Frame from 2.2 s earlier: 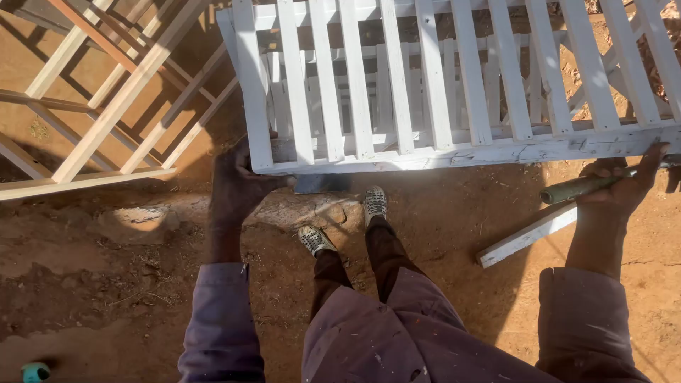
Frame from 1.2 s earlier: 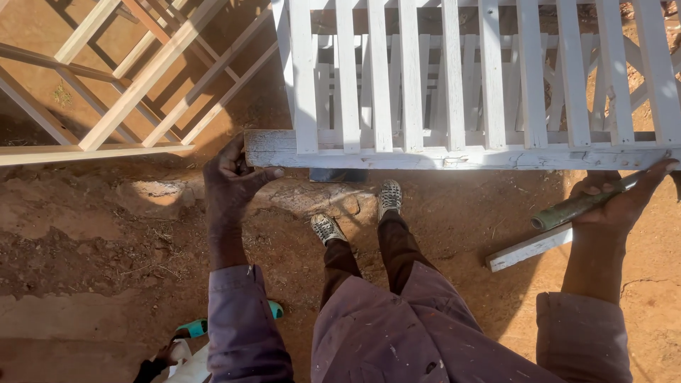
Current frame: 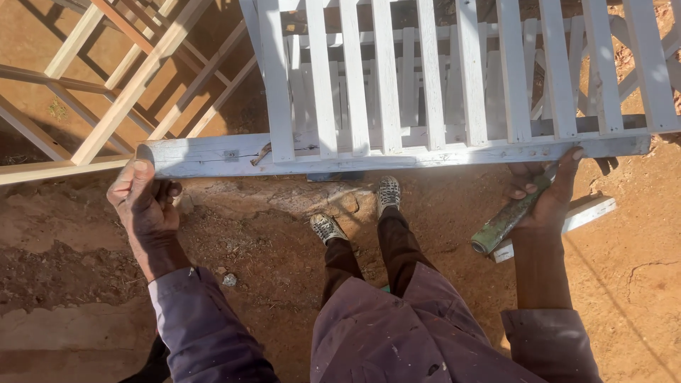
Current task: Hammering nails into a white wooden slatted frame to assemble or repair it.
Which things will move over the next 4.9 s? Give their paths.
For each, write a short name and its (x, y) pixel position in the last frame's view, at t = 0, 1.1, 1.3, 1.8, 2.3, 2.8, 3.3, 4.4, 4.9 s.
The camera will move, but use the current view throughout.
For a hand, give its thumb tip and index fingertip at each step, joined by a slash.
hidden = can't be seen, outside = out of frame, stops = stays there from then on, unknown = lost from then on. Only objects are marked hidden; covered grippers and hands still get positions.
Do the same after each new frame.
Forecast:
claw hammer with green grip: (538, 186) (520, 182) (521, 181) (507, 237) (367, 143) (371, 140) (372, 146) (371, 155) (370, 148)
long white wooden plank: (399, 150) (387, 141) (385, 140) (378, 138) stops
small bunch of nails: hidden hidden hidden hidden hidden hidden (307, 251) (286, 140) (317, 125)
left hand: (144, 159)/(159, 177) (263, 71)/(259, 107) (272, 71)/(261, 78) (268, 73)/(257, 77) (268, 76)/(259, 80) (209, 139)/(231, 132) (301, 245)/(315, 221) (262, 104)/(277, 87) (312, 85)/(325, 75)
right hand: (584, 153)/(542, 178) (563, 153)/(515, 166) (561, 161)/(511, 163) (492, 220)/(469, 236) (329, 142)/(329, 151) (335, 130)/(337, 150) (338, 135)/(338, 148) (332, 132)/(340, 147) (330, 125)/(338, 139)

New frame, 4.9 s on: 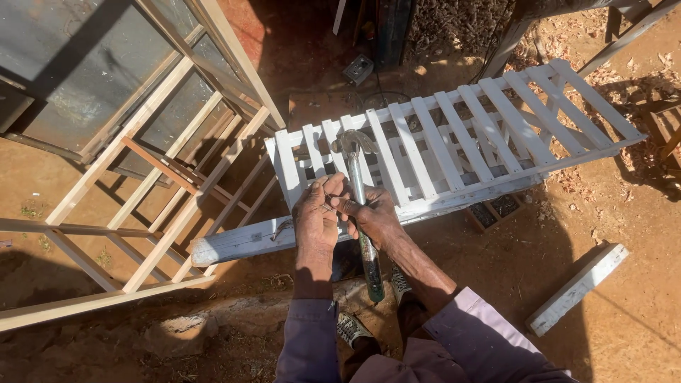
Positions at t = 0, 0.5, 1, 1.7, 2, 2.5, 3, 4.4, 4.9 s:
claw hammer with green grip: (361, 211) (365, 209) (366, 212) (368, 212) (366, 212) (366, 212) (366, 214) (367, 222) (364, 258)
single steel nail: hidden hidden hidden (341, 199) (344, 207) (294, 223) (301, 225) (305, 229) (308, 229)
left hand: (318, 184)/(326, 177) (330, 186)/(339, 181) (326, 188)/(335, 180) (344, 197)/(340, 195) (342, 207)/(347, 199) (294, 223)/(298, 225) (298, 225)/(305, 225) (308, 231)/(307, 229) (311, 230)/(308, 226)
right hand: (332, 200)/(339, 209) (337, 199)/(343, 203) (346, 195)/(348, 204) (350, 196)/(350, 213) (346, 196)/(347, 211) (341, 188)/(345, 215) (339, 188)/(345, 218) (355, 220)/(345, 242) (355, 259)/(381, 277)

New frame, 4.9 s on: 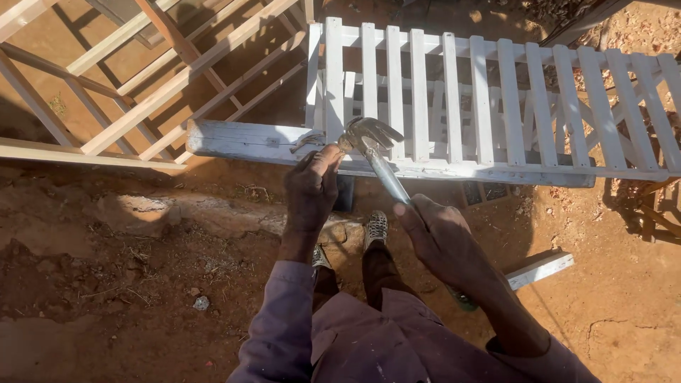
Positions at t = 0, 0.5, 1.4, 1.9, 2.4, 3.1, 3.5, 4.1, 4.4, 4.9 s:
claw hammer with green grip: (404, 204) (418, 196) (385, 136) (386, 138) (426, 190) (411, 188) (420, 186) (409, 191) (407, 194) (422, 180)
left hand: (343, 153)/(342, 146) (344, 153)/(346, 144) (317, 165)/(328, 170) (364, 144)/(376, 179) (364, 147)/(380, 184) (365, 141)/(379, 180) (366, 145)/(380, 182) (365, 142)/(381, 181) (364, 149)/(376, 182) (371, 145)/(382, 180)
right hand: (398, 202)/(414, 230) (418, 204)/(407, 238) (366, 155)/(375, 157) (368, 157)/(370, 156) (432, 204)/(416, 220) (414, 193)/(407, 220) (424, 192)/(413, 222) (414, 194)/(409, 227) (408, 192)/(409, 226) (427, 188)/(417, 217)

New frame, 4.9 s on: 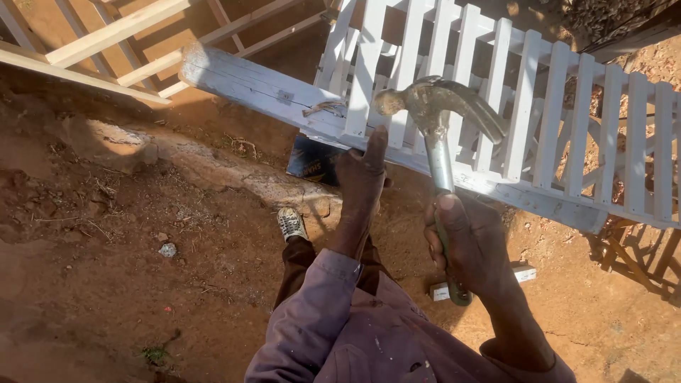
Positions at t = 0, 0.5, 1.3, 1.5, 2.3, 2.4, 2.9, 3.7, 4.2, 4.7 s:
claw hammer with green grip: (444, 186) (412, 187) (431, 188) (414, 197) (438, 201) (470, 214) (599, 260) (613, 231) (616, 259) (541, 381)
small bunch of nails: hidden hidden hidden hidden hidden hidden hidden (385, 181) (367, 182) (328, 234)
left hand: (389, 130)/(391, 171) (391, 131)/(394, 174) (394, 126)/(394, 171) (386, 135)/(395, 166) (393, 126)/(394, 165) (392, 131)/(390, 171) (366, 124)/(378, 156) (387, 130)/(385, 126) (376, 125)/(375, 135) (340, 200)/(343, 210)
right hand: (448, 196)/(427, 225) (414, 188)/(414, 218) (433, 191)/(422, 231) (413, 199)/(420, 224) (433, 202)/(427, 234) (440, 226)/(440, 249) (572, 241)/(564, 257) (589, 214)/(587, 220) (605, 244)/(601, 236) (530, 360)/(524, 375)

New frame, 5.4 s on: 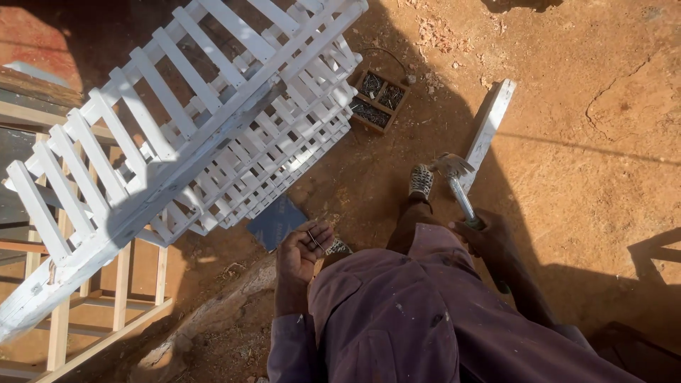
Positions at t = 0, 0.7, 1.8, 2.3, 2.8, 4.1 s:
claw hammer with green grip: (469, 216) (556, 89) (432, 92) (425, 90) (422, 87) (418, 86)
small bunch of nails: (313, 242) (418, 119) (380, 102) hidden hidden hidden
left hand: (306, 235)/(314, 223) (415, 107)/(419, 105) (371, 93)/(380, 99) (375, 107)/(371, 108) (373, 111)/(369, 113) (370, 114)/(369, 117)
right hand: (453, 224)/(460, 226) (538, 94)/(542, 101) (422, 95)/(428, 100) (415, 95)/(424, 97) (413, 91)/(421, 93) (408, 90)/(417, 92)

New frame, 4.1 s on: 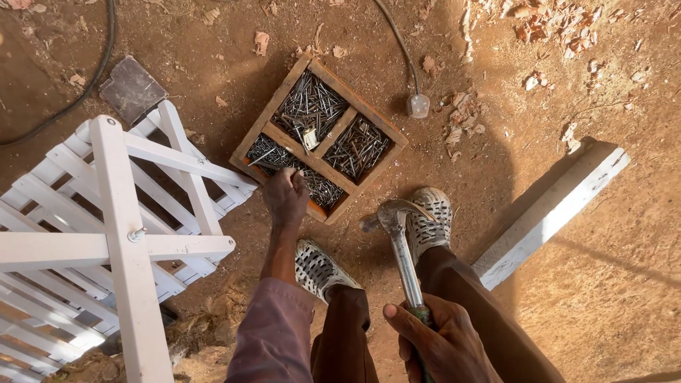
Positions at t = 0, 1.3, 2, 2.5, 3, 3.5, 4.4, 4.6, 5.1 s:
claw hammer with green grip: (414, 298) (431, 318) (432, 325) (462, 346) hidden hidden hidden hidden hidden
few steel nails: (299, 173) (297, 206) (299, 201) (324, 260) hidden hidden hidden hidden hidden
left hand: (298, 173)/(296, 173) (295, 204)/(303, 209) (299, 202)/(302, 204) (329, 264)/(338, 261) unknown
right hand: (382, 306)/(406, 335) (395, 310)/(417, 340) (399, 324)/(411, 347) (418, 354)/(443, 374) unknown

